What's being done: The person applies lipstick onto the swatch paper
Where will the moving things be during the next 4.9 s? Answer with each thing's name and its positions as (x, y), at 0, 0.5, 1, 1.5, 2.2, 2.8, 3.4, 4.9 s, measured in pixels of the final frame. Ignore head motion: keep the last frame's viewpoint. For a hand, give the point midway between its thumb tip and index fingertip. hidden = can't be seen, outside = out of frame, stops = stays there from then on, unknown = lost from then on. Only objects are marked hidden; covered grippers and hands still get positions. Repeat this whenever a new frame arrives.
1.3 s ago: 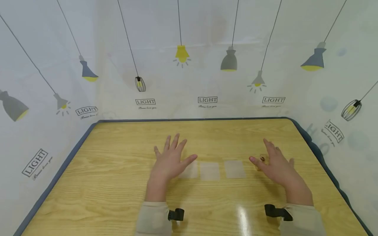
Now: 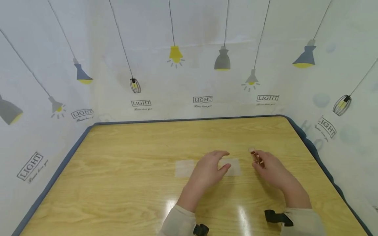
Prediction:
red lipstick in metallic tube: (258, 159) (232, 157) (214, 156) (210, 160) (209, 159) (217, 153) (219, 152) (214, 150)
clear lipstick cap: (253, 153) (227, 154) (202, 156) (198, 159) (195, 158) (174, 155) (162, 162) hidden
left hand: (228, 157) (219, 151) (208, 151) (205, 157) (202, 157) (186, 153) (169, 163) (197, 149)
right hand: (249, 156) (231, 157) (213, 155) (209, 161) (210, 160) (217, 153) (216, 153) (213, 153)

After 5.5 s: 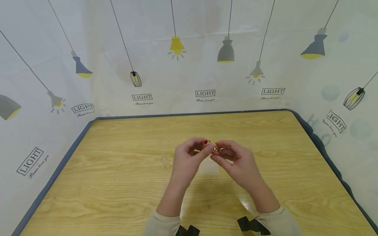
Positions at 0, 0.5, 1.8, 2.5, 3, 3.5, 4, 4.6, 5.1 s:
red lipstick in metallic tube: (214, 148) (212, 148) (212, 147) (215, 143) (227, 136) (240, 146) (236, 158) stops
left hand: (211, 143) (211, 143) (212, 143) (214, 139) (221, 141) (223, 159) (227, 160) stops
right hand: (213, 151) (213, 151) (214, 150) (217, 147) (231, 137) (240, 146) (237, 156) stops

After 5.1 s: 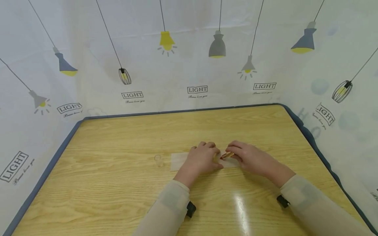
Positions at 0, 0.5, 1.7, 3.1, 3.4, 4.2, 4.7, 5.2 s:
red lipstick in metallic tube: (227, 155) (233, 154) (243, 151) (226, 146) (218, 150) (206, 158) (206, 162) (205, 163)
left hand: (221, 157) (221, 157) (221, 157) (204, 157) (201, 158) (197, 159) stops
right hand: (227, 153) (233, 152) (243, 149) (226, 145) (218, 147) (207, 155) (206, 160) (205, 160)

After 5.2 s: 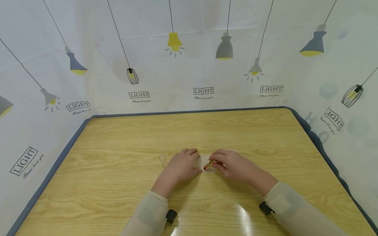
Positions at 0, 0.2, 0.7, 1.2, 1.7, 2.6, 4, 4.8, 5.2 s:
red lipstick in metallic tube: (210, 165) (210, 164) (211, 165) (211, 166) (210, 163) (211, 153) (217, 147) stops
right hand: (210, 162) (210, 161) (211, 162) (211, 163) (211, 160) (210, 151) (216, 145) stops

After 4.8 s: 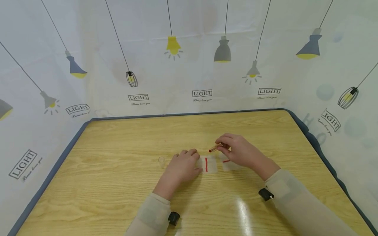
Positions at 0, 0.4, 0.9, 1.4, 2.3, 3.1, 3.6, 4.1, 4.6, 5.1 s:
red lipstick in metallic tube: (216, 147) (215, 147) (208, 149) (202, 151) (181, 164) (181, 166) (180, 167) (180, 167) (185, 166) (191, 165)
left hand: (201, 160) (201, 160) (192, 176) (185, 188) (183, 195) (184, 195) unknown
right hand: (215, 146) (215, 145) (209, 147) (204, 149) (182, 161) (181, 163) (180, 164) (180, 164) (185, 164) (190, 163)

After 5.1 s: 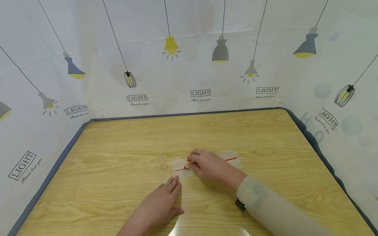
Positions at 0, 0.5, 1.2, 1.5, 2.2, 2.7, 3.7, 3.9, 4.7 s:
red lipstick in metallic tube: (190, 165) (195, 164) (195, 164) (194, 164) (197, 159) (198, 147) (203, 157) stops
right hand: (189, 162) (195, 161) (195, 161) (195, 161) (197, 156) (203, 144) (206, 156) (206, 156) (207, 153)

